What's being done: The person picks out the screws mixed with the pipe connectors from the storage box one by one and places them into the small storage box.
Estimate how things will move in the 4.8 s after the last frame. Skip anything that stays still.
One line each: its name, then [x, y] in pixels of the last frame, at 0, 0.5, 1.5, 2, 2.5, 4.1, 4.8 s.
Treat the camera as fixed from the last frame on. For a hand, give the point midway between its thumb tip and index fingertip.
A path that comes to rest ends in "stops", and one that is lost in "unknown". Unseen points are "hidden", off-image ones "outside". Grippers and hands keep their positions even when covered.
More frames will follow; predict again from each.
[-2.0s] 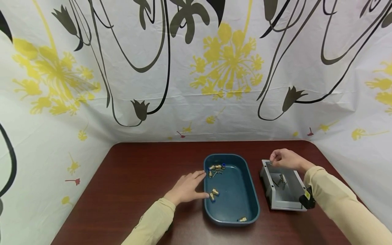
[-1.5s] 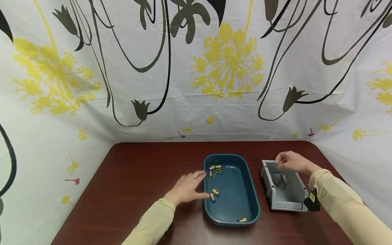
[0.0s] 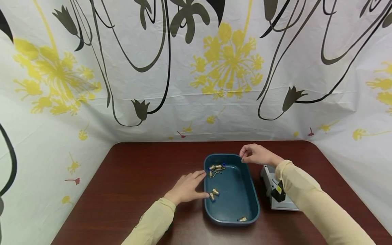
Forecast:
thin metal screw: [214, 174] [214, 174] hidden hidden hidden [217, 174] [224, 162]
right hand: [245, 160] [227, 165] [218, 172] [220, 173] [220, 175] [221, 174] [228, 161]

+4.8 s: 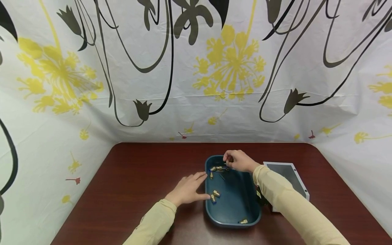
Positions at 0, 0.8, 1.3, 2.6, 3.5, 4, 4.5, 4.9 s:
thin metal screw: [225, 164] [243, 157] [260, 153] [282, 167] hidden hidden hidden hidden
right hand: [229, 162] [248, 155] [264, 153] [284, 165] [277, 164] [255, 157] [237, 159] [227, 164]

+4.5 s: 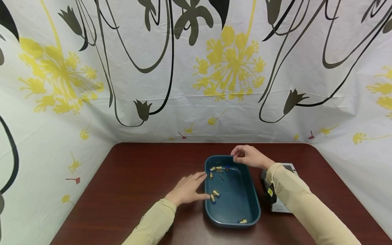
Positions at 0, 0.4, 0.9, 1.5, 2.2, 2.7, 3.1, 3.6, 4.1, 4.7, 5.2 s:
thin metal screw: [222, 177] [222, 177] [222, 177] hidden hidden [218, 178] [217, 179] [217, 179] [218, 179] [219, 172] [224, 168]
right hand: [236, 159] [226, 164] [224, 170] [225, 173] [221, 178] [220, 179] [220, 179] [221, 180] [222, 180] [225, 173] [229, 168]

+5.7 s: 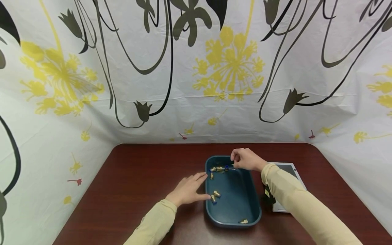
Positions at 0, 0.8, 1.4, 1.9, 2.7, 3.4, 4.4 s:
thin metal screw: [232, 164] [252, 161] [268, 162] [274, 164] [279, 168] hidden hidden
right hand: [237, 164] [257, 161] [273, 160] [278, 163] [283, 168] [259, 160] [225, 169]

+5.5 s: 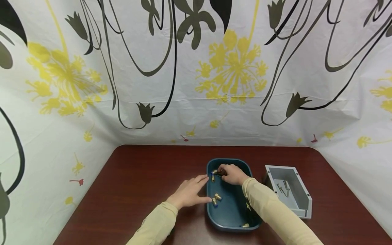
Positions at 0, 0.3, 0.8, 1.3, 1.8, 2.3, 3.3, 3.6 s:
thin metal screw: hidden hidden [219, 177] [219, 179] [217, 182] [218, 177] [229, 167] [238, 165]
right hand: [224, 175] [223, 177] [222, 179] [223, 181] [222, 182] [223, 177] [234, 166] [243, 165]

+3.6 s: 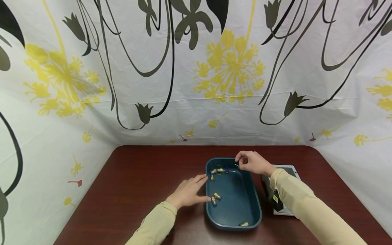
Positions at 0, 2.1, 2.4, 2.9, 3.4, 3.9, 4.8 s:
thin metal screw: [236, 165] [282, 166] hidden hidden hidden hidden hidden
right hand: [241, 164] [285, 166] [283, 166] [267, 161] [241, 161] [226, 167] [222, 174]

